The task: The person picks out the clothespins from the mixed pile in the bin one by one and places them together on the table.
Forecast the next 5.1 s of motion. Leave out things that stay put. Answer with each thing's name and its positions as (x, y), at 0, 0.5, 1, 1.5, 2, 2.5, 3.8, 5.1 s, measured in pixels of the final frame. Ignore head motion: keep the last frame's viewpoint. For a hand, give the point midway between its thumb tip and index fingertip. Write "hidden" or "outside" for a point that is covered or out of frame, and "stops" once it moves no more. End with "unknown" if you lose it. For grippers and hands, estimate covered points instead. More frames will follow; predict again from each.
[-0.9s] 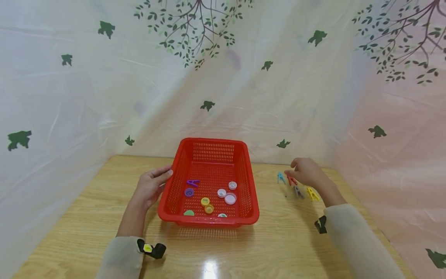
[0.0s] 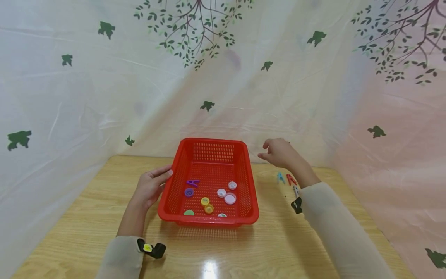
right hand: (262, 153) (245, 147) (230, 147) (218, 149) (209, 152) (204, 158) (198, 173) (196, 183)

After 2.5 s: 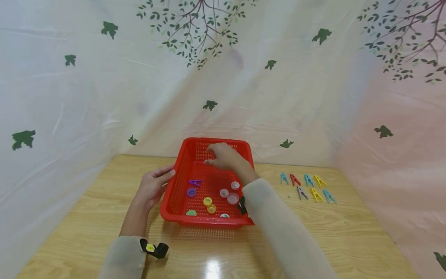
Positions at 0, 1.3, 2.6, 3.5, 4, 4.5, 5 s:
purple clothespin: (195, 182) (195, 182) (195, 182) (195, 181) (197, 181) (196, 174) (194, 168)
right hand: (206, 158) (201, 173) (198, 183) (198, 184) (200, 182) (198, 177) (197, 171)

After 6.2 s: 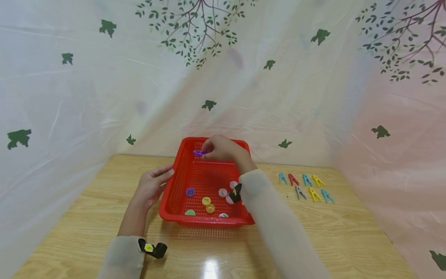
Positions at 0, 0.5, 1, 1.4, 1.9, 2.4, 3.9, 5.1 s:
purple clothespin: (199, 153) (208, 145) (221, 142) (230, 141) (249, 145) (261, 153) (283, 186) (286, 192)
right hand: (202, 157) (212, 149) (224, 147) (234, 147) (252, 151) (263, 158) (285, 192) (285, 196)

